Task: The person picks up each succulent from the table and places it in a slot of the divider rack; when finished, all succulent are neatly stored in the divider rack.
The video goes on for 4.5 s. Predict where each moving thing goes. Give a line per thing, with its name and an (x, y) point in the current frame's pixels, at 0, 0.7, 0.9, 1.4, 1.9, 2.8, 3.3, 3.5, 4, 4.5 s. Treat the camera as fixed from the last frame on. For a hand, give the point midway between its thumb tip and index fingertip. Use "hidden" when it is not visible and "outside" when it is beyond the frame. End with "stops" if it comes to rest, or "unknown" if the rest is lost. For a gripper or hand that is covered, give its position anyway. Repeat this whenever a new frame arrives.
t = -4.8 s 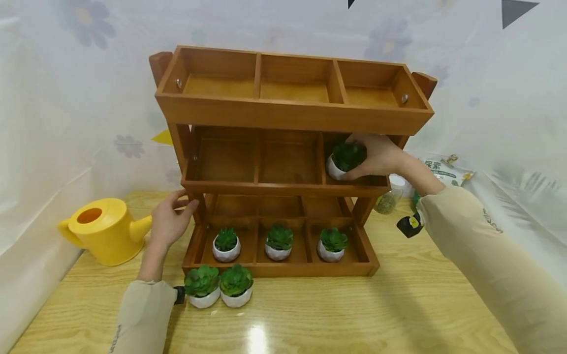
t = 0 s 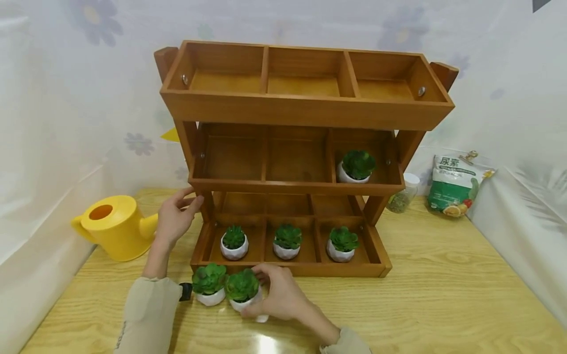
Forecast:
green succulent in white pot: (244, 290) (251, 280) (261, 274) (286, 218) (293, 188) (294, 156) (293, 159) (292, 161) stops
right hand: (247, 294) (254, 281) (264, 272) (288, 220) (296, 190) (296, 157) (296, 161) (295, 163) (303, 163) (304, 180)

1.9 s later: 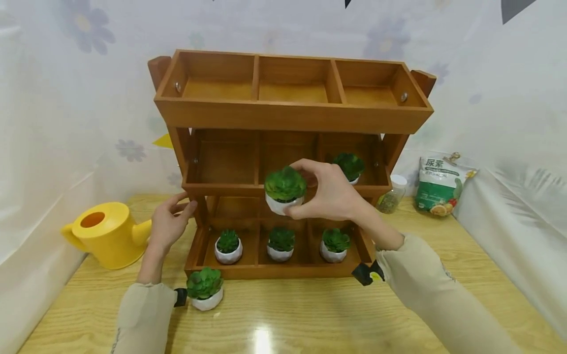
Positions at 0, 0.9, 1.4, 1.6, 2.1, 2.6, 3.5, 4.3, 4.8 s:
green succulent in white pot: (285, 191) (285, 159) (285, 163) stops
right hand: (288, 192) (288, 160) (288, 165) (287, 166) (294, 166) (295, 182) (234, 281) (207, 291) (210, 294)

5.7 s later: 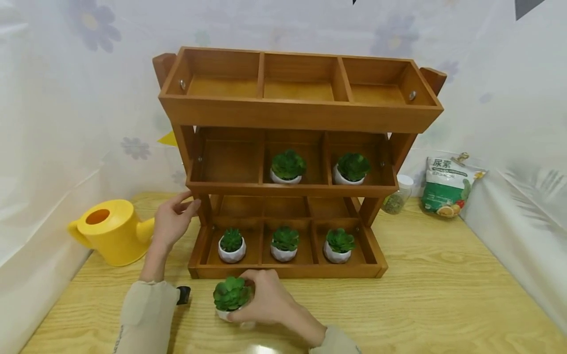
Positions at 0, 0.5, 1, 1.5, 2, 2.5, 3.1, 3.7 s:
green succulent in white pot: (232, 298) (237, 274) (251, 223) (249, 192) (226, 167) (220, 163) (223, 161) (219, 165)
right hand: (232, 302) (239, 273) (255, 222) (253, 191) (231, 164) (225, 161) (229, 158) (225, 163)

